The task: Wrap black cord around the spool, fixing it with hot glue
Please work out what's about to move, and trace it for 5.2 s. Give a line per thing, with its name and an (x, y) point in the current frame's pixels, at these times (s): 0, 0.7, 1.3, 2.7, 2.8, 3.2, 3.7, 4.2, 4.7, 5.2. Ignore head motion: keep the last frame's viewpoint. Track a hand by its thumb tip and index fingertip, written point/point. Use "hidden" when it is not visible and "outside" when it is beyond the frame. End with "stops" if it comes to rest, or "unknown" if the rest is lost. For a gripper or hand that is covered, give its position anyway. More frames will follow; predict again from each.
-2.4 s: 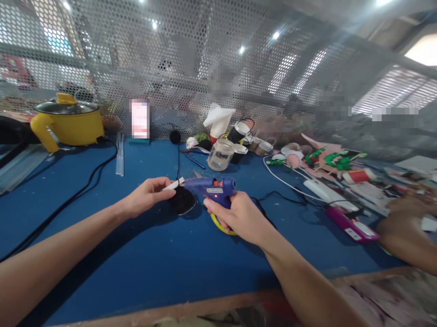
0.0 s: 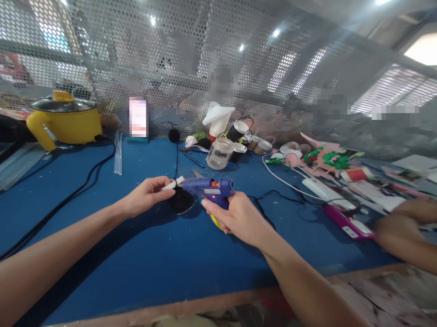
blue hot glue gun: (213, 189) (217, 185) (217, 184) (214, 188) (217, 185) (218, 181) (239, 144) (230, 142) stops
black cord: (177, 162) (177, 162) (177, 162) (177, 162) (177, 162) (177, 162) (177, 162) (177, 162) (175, 159) (188, 161)
right hand: (204, 202)/(212, 214) (207, 198)/(216, 210) (208, 197)/(215, 209) (205, 202)/(214, 215) (206, 199)/(214, 211) (209, 193)/(217, 207) (229, 152)/(231, 155) (232, 136)/(233, 147) (166, 170)/(177, 187) (190, 171)/(191, 174)

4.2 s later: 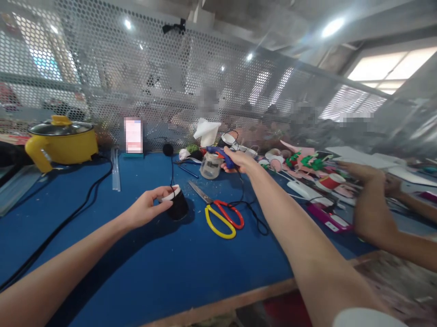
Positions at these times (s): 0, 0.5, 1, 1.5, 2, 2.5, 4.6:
white spool wrapped in black cord: (176, 203) (180, 209) (180, 208) (186, 213) (186, 210) (182, 212) (180, 212)
scissors with red and yellow handles: (218, 211) (218, 211) (218, 211) (218, 211) (218, 211) (218, 211) (217, 193)
black cord: (172, 172) (174, 173) (186, 174) (192, 179) (193, 177) (190, 178) (180, 179)
left hand: (174, 202)/(169, 206) (177, 206)/(174, 209) (177, 203)/(173, 207) (180, 207)/(175, 210) (178, 204)/(175, 208) (184, 207)/(186, 201) (122, 151)/(126, 152)
right hand: (222, 148)/(225, 158) (166, 183)/(177, 199) (189, 183)/(189, 186) (190, 188)/(191, 191) (191, 187)/(192, 194) (189, 188)/(190, 196) (211, 196)/(203, 187)

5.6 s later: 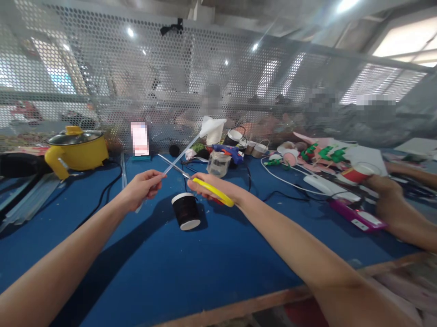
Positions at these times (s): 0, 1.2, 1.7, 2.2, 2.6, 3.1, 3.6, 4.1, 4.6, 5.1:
blue hot glue gun: (229, 152) (229, 152) (231, 148) (253, 134) (222, 159) (207, 167) (194, 170) (195, 172) (196, 172) (199, 173)
scissors with red and yellow handles: (202, 185) (223, 210) stops
long translucent glue stick: (169, 169) (226, 165) (274, 152) (316, 145) (297, 158) (272, 167) (257, 167) (257, 177) (253, 177) (247, 181)
left hand: (167, 177)/(166, 179) (218, 175)/(218, 174) (242, 152)/(242, 160) (255, 158)/(257, 164) (226, 191)/(229, 188) (214, 197)/(219, 193) (207, 201)/(210, 197) (206, 209)/(206, 203) (206, 210)/(206, 201) (209, 209)/(208, 198)
right hand: (187, 183)/(190, 185) (217, 165)/(210, 169) (273, 146)/(274, 152) (324, 138)/(313, 144) (292, 154)/(288, 157) (263, 165)/(263, 166) (243, 167)/(244, 164) (231, 171)/(233, 176) (228, 173)/(231, 173) (206, 186)/(202, 182)

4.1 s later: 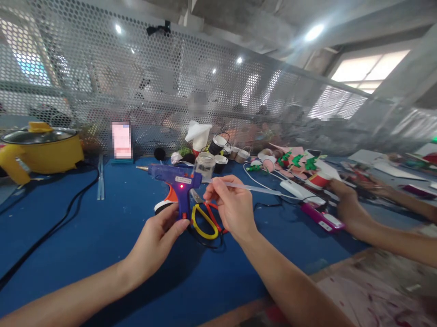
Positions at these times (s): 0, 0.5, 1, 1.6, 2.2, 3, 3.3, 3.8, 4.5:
blue hot glue gun: (178, 180) (179, 180) (182, 181) (212, 180) (201, 192) (204, 197) (200, 201) (198, 205) (194, 210)
white spool wrapped in black cord: (164, 208) (164, 208) (164, 208) (171, 219) (171, 217) (169, 221) (170, 221) (172, 216) (172, 216)
long translucent glue stick: (239, 186) (235, 186) (229, 190) (263, 186) (256, 200) (266, 198) (266, 198) (271, 197) (279, 212)
left hand: (188, 220)/(189, 212) (188, 220)/(189, 209) (192, 219)/(191, 207) (174, 208)/(170, 207) (175, 209)/(171, 214) (166, 213)/(162, 220) (160, 221)/(160, 222) (164, 219)/(158, 218) (166, 218)/(163, 217)
right hand: (214, 180)/(216, 185) (211, 182)/(214, 181) (188, 195)/(185, 190) (202, 189)/(197, 193) (190, 202)/(187, 201) (193, 206)/(194, 211) (191, 214)/(197, 225) (191, 217)/(199, 230) (191, 220)/(199, 232)

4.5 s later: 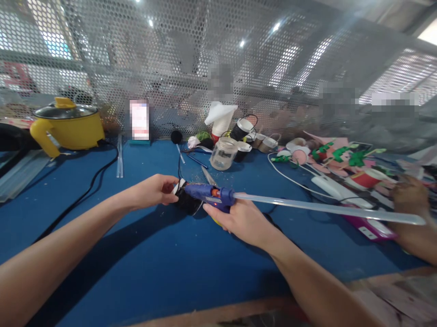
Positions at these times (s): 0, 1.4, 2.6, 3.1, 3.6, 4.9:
blue hot glue gun: (212, 195) (217, 192) (213, 196) (214, 196) (218, 191) (239, 154)
long translucent glue stick: (321, 208) (322, 201) (330, 213) (330, 207) (328, 199) (290, 154)
left hand: (181, 200)/(178, 198) (180, 200)/(185, 193) (180, 200)/(186, 193) (180, 201)/(186, 191) (179, 201)/(188, 189) (178, 199)/(185, 185)
right hand: (207, 205)/(215, 218) (210, 201)/(213, 208) (208, 206)/(213, 215) (210, 204)/(211, 210) (212, 202)/(213, 208) (231, 160)/(233, 164)

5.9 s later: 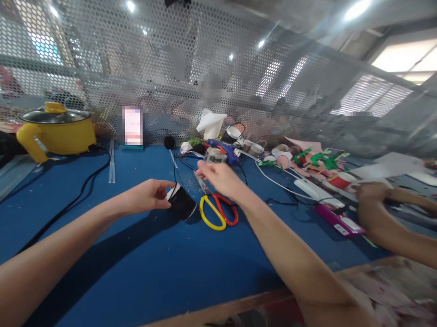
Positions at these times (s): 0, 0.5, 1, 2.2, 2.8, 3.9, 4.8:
white spool wrapped in black cord: (182, 202) (184, 200) (185, 201) (186, 199) (188, 200) (184, 191) (185, 197)
black cord: (175, 172) (174, 173) (180, 180) (185, 172) (184, 172) (182, 167) (182, 167)
left hand: (172, 205)/(179, 192) (171, 206)/(174, 203) (172, 207)/(178, 206) (176, 203)/(171, 205) (177, 203)/(181, 204) (174, 200)/(176, 198) (178, 197)/(172, 201)
right hand: (200, 160)/(199, 175) (176, 176)/(173, 183) (181, 171)/(179, 175) (186, 175)/(189, 171) (184, 178)/(186, 175) (182, 197)/(179, 181) (179, 207)/(184, 179)

